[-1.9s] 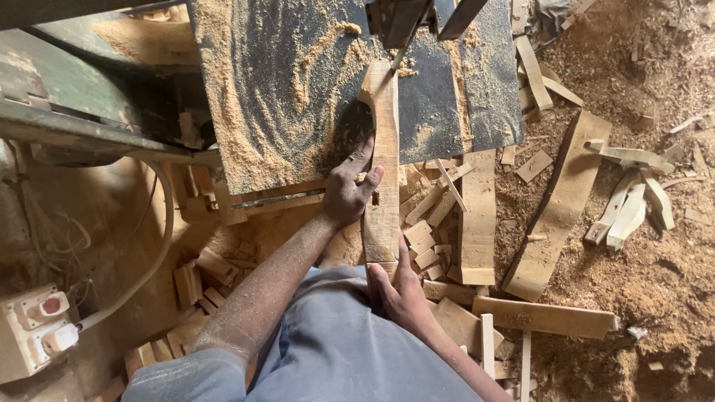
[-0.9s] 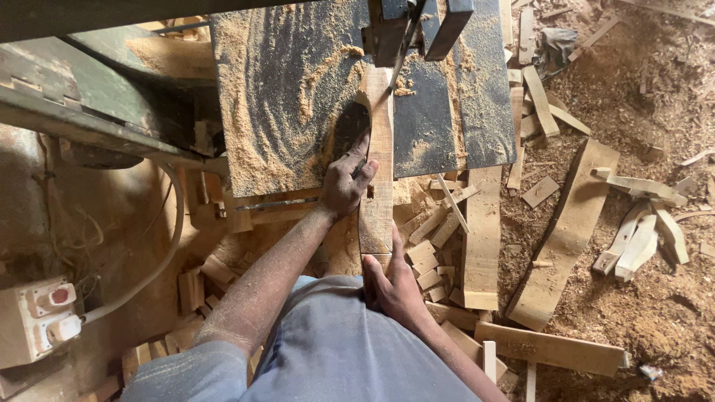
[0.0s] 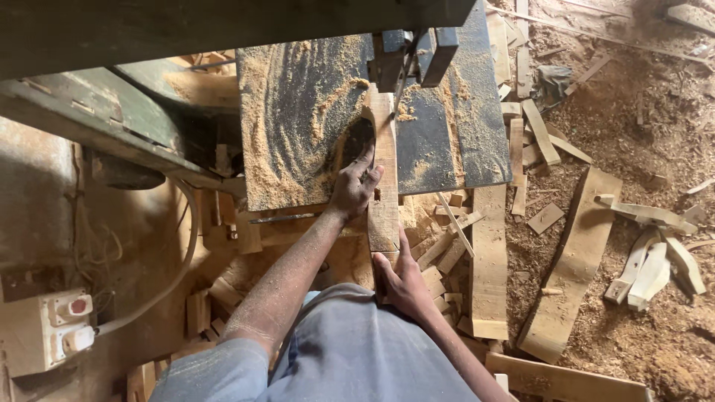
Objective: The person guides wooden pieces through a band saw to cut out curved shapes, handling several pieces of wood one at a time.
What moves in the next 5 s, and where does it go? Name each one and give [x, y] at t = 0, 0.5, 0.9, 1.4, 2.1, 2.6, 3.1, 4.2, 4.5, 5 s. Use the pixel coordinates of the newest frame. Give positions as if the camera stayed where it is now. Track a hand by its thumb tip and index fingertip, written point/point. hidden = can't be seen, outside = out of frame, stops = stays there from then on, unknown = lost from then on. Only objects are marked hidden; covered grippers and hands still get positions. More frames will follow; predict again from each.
curved wooden leg with a slot: [384, 188] [385, 188] [385, 183] [378, 171] [375, 157] [375, 159] [373, 152] [365, 145] [366, 133] [373, 137]
left hand: [380, 167]/[371, 145] [379, 164]/[370, 138] [377, 162]/[369, 140] [372, 145]/[364, 121] [365, 135]/[355, 113] [363, 139]/[359, 119] [361, 126]/[352, 106] [349, 121]/[346, 101] [356, 136]/[353, 117] [361, 156]/[351, 132]
right hand: [378, 256]/[401, 222] [379, 252]/[403, 216] [381, 252]/[404, 217] [376, 233]/[399, 200] [374, 220]/[393, 188] [378, 225]/[394, 192] [375, 216]/[394, 187] [367, 205]/[391, 177] [367, 196]/[384, 169] [375, 196]/[391, 170]

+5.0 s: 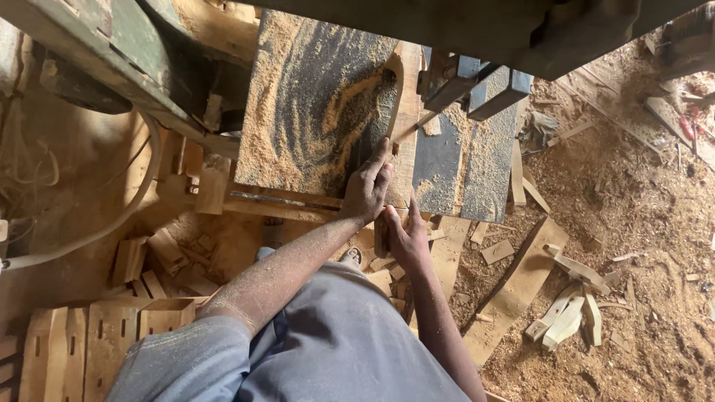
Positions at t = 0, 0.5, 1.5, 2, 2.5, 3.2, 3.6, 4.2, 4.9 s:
curved wooden leg with a slot: [403, 150] [405, 146] [406, 132] [405, 124] [406, 117] [403, 110] [401, 110] [401, 103] [404, 92]
left hand: [387, 165]/[384, 137] [390, 162]/[386, 132] [393, 139]/[390, 111] [390, 138]/[386, 108] [390, 132]/[386, 103] [389, 117]/[385, 91] [387, 140]/[379, 112] [391, 133]/[380, 104] [390, 118]/[384, 93]
right hand: [388, 209]/[407, 185] [378, 246]/[403, 237] [379, 227]/[404, 218] [381, 224]/[407, 210] [384, 221]/[406, 209] [383, 212]/[404, 201] [377, 207]/[402, 200] [381, 202]/[404, 193] [370, 183]/[403, 183]

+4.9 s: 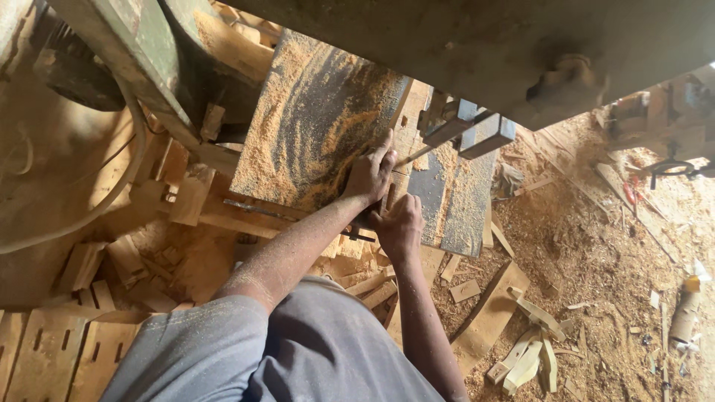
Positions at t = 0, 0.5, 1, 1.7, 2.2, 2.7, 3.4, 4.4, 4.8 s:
curved wooden leg with a slot: [407, 131] [403, 139] [388, 266] [418, 301] [420, 278] [422, 257] [414, 250] [412, 245] [412, 245]
left hand: [392, 152]/[387, 129] [388, 161]/[382, 139] [401, 272]/[374, 245] [416, 298]/[401, 265] [415, 270]/[396, 236] [420, 267]/[402, 229] [410, 263]/[393, 229] [409, 257]/[393, 226] [408, 254]/[392, 223]
right hand: [365, 208]/[395, 213] [368, 225]/[395, 221] [386, 372]/[411, 346] [413, 376]/[429, 347] [422, 345]/[434, 317] [423, 321]/[437, 295] [411, 322]/[424, 296] [405, 313]/[418, 292] [402, 312]/[413, 291]

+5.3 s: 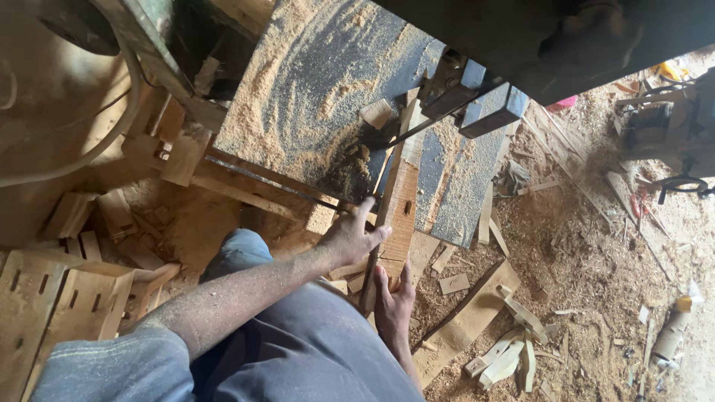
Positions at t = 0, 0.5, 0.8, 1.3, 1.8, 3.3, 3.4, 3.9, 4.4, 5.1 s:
curved wooden leg with a slot: [400, 204] [396, 203] [397, 196] [398, 193] [399, 184] [400, 180] [400, 177] [402, 169] [401, 175] [401, 166]
left hand: [385, 229]/[366, 200] [384, 227]/[379, 190] [384, 222]/[375, 186] [382, 218]/[376, 189] [385, 208]/[379, 183] [384, 200]/[380, 178] [383, 198]/[380, 177] [384, 191]/[380, 171] [383, 196]/[379, 176] [383, 186]/[378, 169]
right hand: [379, 269]/[395, 250] [374, 266]/[396, 246] [373, 255]/[397, 235] [373, 256]/[397, 236] [374, 242]/[400, 221] [370, 236]/[391, 218] [370, 235]/[393, 217] [371, 226]/[399, 207] [367, 232]/[391, 212] [355, 226]/[402, 206]

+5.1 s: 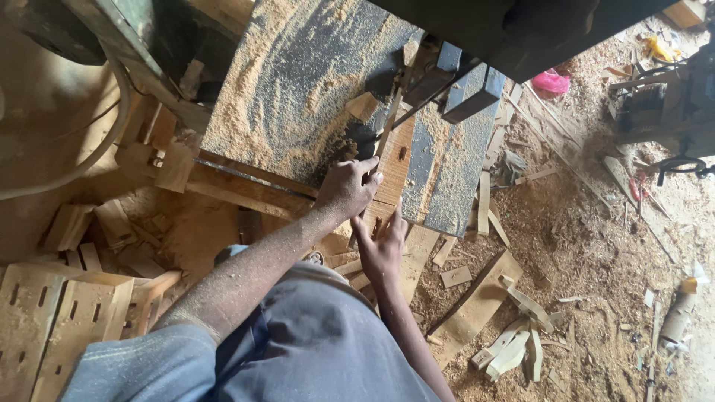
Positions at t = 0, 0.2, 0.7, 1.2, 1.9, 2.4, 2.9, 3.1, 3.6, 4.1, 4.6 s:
curved wooden leg with a slot: [397, 154] [398, 153] [396, 150] [400, 144] [400, 143] [403, 135] [404, 129] [403, 125] [403, 119] [402, 116] [402, 111]
left hand: [380, 175]/[375, 158] [382, 173]/[377, 157] [376, 187]/[373, 171] [380, 179]/[375, 164] [377, 187]/[375, 172] [379, 179]/[375, 163] [381, 195]/[371, 166] [380, 195]/[371, 165] [376, 206]/[373, 171] stops
right hand: [354, 216]/[400, 194] [341, 243]/[399, 214] [350, 238]/[396, 209] [355, 228]/[395, 204] [352, 226]/[397, 202] [355, 213]/[393, 193] [368, 209]/[395, 192] [370, 209]/[395, 190] [389, 208]/[395, 187] [391, 200]/[406, 173] [384, 192]/[404, 168]

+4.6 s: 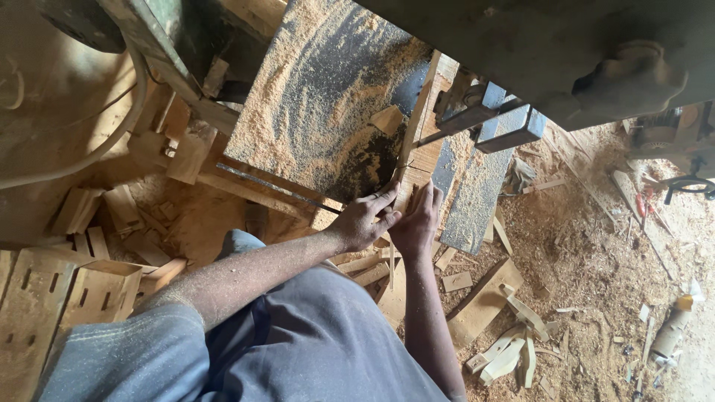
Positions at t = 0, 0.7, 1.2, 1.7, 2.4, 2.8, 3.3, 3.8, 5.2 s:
curved wooden leg with a slot: [430, 125] [431, 124] [431, 121] [432, 120] [436, 225] [419, 299] [372, 273] [361, 224] [398, 117]
left hand: [398, 215]/[396, 183] [399, 208]/[397, 176] [400, 206]/[396, 175] [400, 204]/[397, 173] [399, 256]/[402, 235] [425, 313]/[421, 296] [375, 291]/[367, 283] [341, 240]/[348, 201] [392, 104]/[394, 84]
right hand: [405, 204]/[427, 182] [407, 202]/[425, 182] [405, 204]/[423, 182] [406, 201]/[420, 183] [419, 311]/[421, 284] outside/[396, 370] [343, 380]/[388, 341] [307, 317]/[343, 293] [350, 184]/[385, 177]

